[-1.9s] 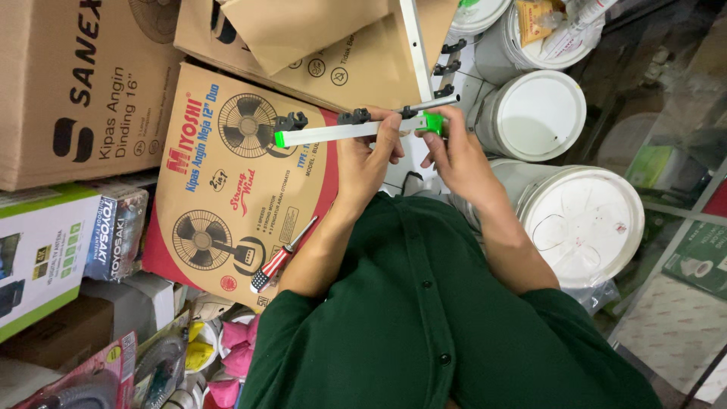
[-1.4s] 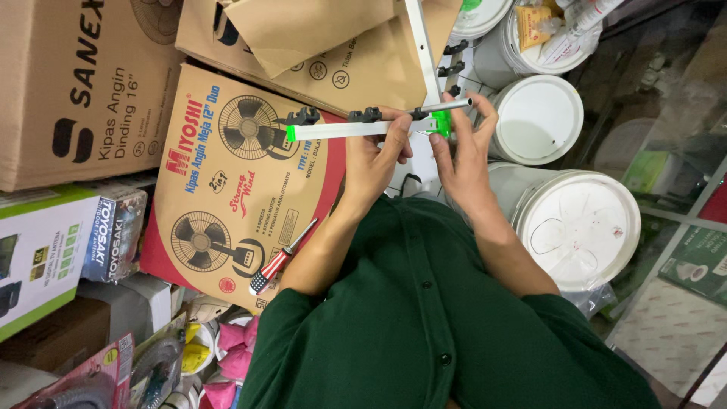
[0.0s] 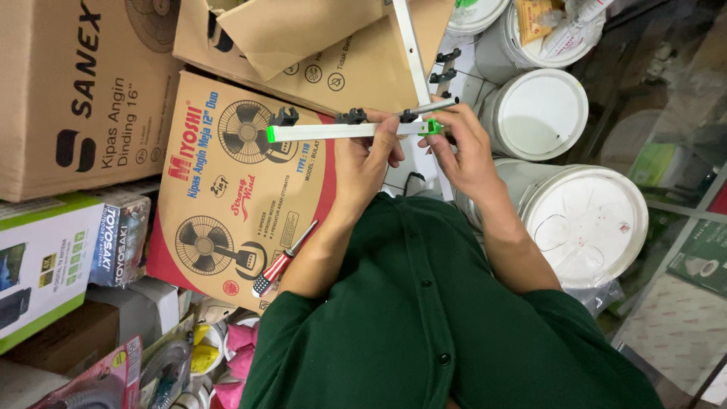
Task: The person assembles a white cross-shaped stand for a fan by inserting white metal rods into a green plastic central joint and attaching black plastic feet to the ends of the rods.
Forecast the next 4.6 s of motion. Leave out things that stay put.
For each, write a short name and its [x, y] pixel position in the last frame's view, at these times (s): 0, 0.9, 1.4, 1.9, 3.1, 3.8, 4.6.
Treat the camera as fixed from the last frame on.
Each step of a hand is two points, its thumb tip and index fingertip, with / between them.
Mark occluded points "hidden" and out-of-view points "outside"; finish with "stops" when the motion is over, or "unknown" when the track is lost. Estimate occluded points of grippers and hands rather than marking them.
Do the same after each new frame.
left hand: [394, 120]/[394, 125] [399, 119]/[402, 125] [385, 138]/[380, 126] [387, 133]/[377, 123] [389, 134]/[381, 125] [392, 134]/[384, 125] [390, 126]/[394, 123]
right hand: [432, 134]/[429, 118] [434, 136]/[430, 116] [419, 144]/[417, 123] [416, 141]/[419, 115] [426, 137]/[417, 143] [423, 137]/[418, 143] [429, 130]/[419, 126]

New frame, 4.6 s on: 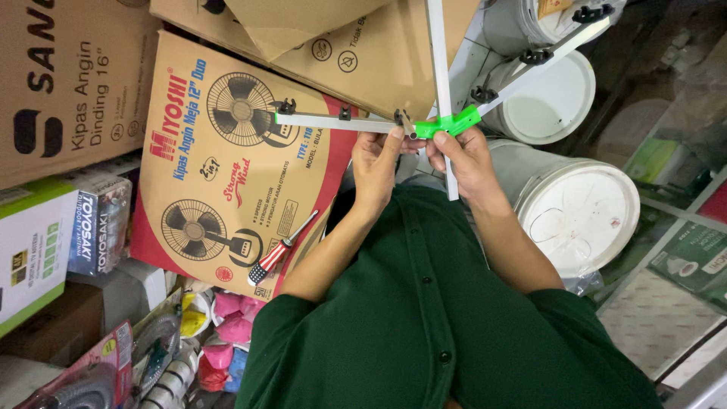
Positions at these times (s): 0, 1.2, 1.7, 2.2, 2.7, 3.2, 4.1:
white metal rod frame with green joint and black clips: [445, 125] [445, 126] [444, 124] [442, 125] [434, 127] [421, 130] [418, 135]
left hand: [397, 130]/[400, 123] [399, 129]/[396, 122] [414, 136]/[415, 125] [416, 133]/[416, 130] [414, 135]/[417, 130] [418, 134]/[421, 143] [432, 136]/[429, 140]
right hand: [440, 135]/[427, 128] [444, 140]/[440, 128] [442, 141]/[440, 130] [444, 137]/[443, 133] [438, 147]/[430, 146] [454, 121]/[449, 124] [450, 127]/[436, 145]

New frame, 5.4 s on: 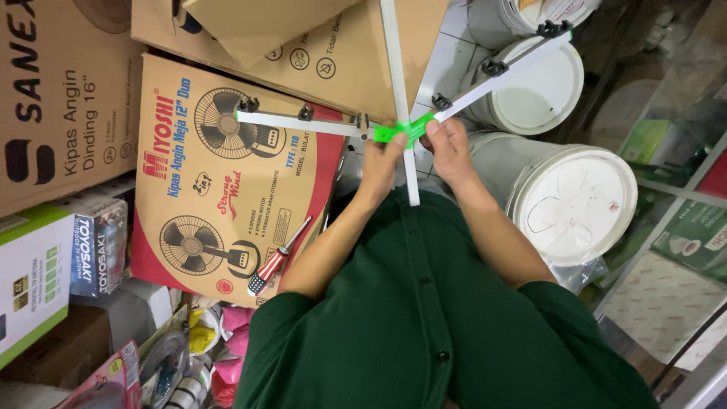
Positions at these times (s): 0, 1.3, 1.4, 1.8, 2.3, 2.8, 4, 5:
white metal rod frame with green joint and black clips: [403, 131] [405, 110] [404, 108] [392, 97] [340, 37] outside outside outside
left hand: [405, 134]/[409, 139] [413, 108]/[420, 104] [412, 109]/[417, 107] [400, 95]/[408, 93] [347, 35]/[357, 34] outside outside outside
right hand: [431, 124]/[421, 138] [454, 100]/[441, 118] [462, 90]/[442, 102] [470, 68]/[440, 67] [475, 14]/[469, 8] outside outside outside

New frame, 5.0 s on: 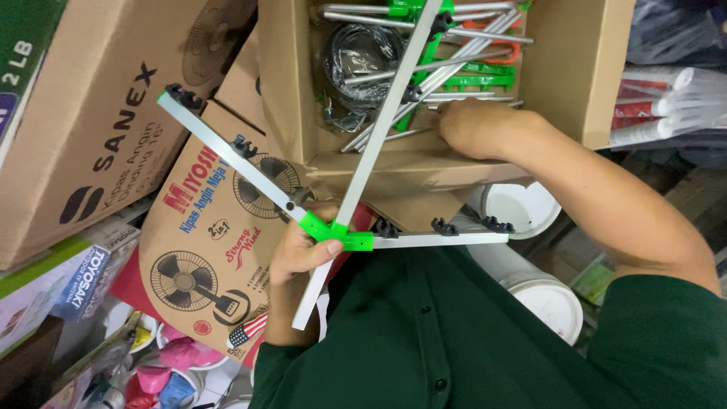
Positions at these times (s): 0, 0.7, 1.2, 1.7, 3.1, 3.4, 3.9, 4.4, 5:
white metal rod frame with green joint and black clips: [336, 234] [336, 235] [339, 241] [343, 246] [383, 285] [383, 280] [403, 284] [406, 314] [405, 307]
left hand: [338, 248]/[347, 233] [338, 249]/[349, 233] [340, 257]/[353, 237] [345, 262]/[358, 240] [387, 304]/[392, 281] [388, 294]/[394, 278] [412, 293]/[415, 281] [411, 325]/[417, 307] [407, 324]/[419, 306]
right hand: [440, 131]/[438, 130] [433, 117]/[410, 110] [412, 119]/[416, 118] [411, 126]/[414, 121] [434, 149]/[435, 139] [531, 164]/[536, 153] [508, 309]/[507, 303] [440, 262]/[448, 262] [466, 316]/[472, 312]

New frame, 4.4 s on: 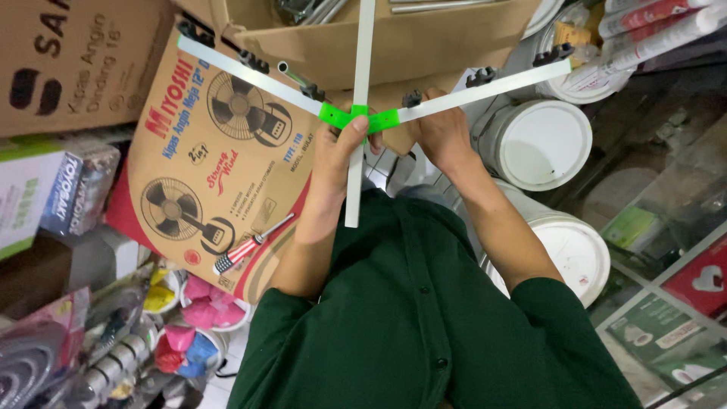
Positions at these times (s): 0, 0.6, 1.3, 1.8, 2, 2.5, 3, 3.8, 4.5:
white metal rod frame with green joint and black clips: [359, 117] [361, 119] [366, 126] [367, 125] [367, 123] [370, 121] [369, 119] [374, 122] [390, 132]
left hand: [362, 120]/[374, 119] [364, 136]/[378, 120] [376, 145]/[374, 134] [368, 141]/[373, 134] [370, 142]/[374, 134] [370, 144]/[374, 132] [369, 150]/[374, 129] [372, 153]/[372, 128] [377, 149]/[382, 136]
right hand: [410, 113]/[418, 108] [433, 143]/[438, 134] [381, 132]/[375, 120] [385, 136]/[373, 124] [382, 137]/[376, 125] [385, 133]/[387, 124] [386, 130]/[389, 121] [389, 132]/[392, 123] [373, 197]/[400, 139]

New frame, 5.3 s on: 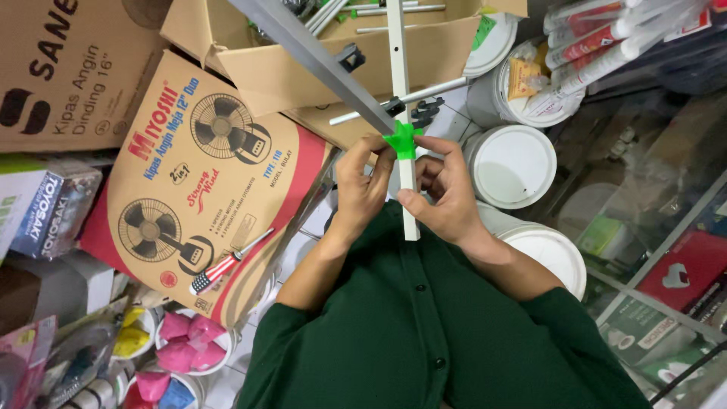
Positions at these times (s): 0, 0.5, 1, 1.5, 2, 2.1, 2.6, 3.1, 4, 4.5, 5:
white metal rod frame with green joint and black clips: [403, 139] [410, 137] [410, 137] [419, 133] [422, 124] [421, 123] [445, 102] [404, 138] [389, 110] [399, 105] [365, 105]
left hand: [392, 149]/[390, 143] [398, 149]/[396, 144] [395, 147]/[395, 140] [399, 157]/[393, 135] [404, 161]/[424, 150] [395, 155]/[433, 141] [419, 121]/[456, 116] [407, 156]/[408, 146] [391, 131]/[392, 126] [402, 124]/[401, 115] [362, 125]/[367, 116]
right hand: [403, 196]/[418, 141] [417, 194]/[426, 138] [419, 188]/[425, 136] [429, 183]/[431, 134] [435, 182]/[434, 126] [435, 181]/[432, 125] [476, 163]/[455, 105] [413, 180]/[409, 145] [383, 122]/[383, 107] [385, 120]/[383, 103] [388, 114]/[382, 106]

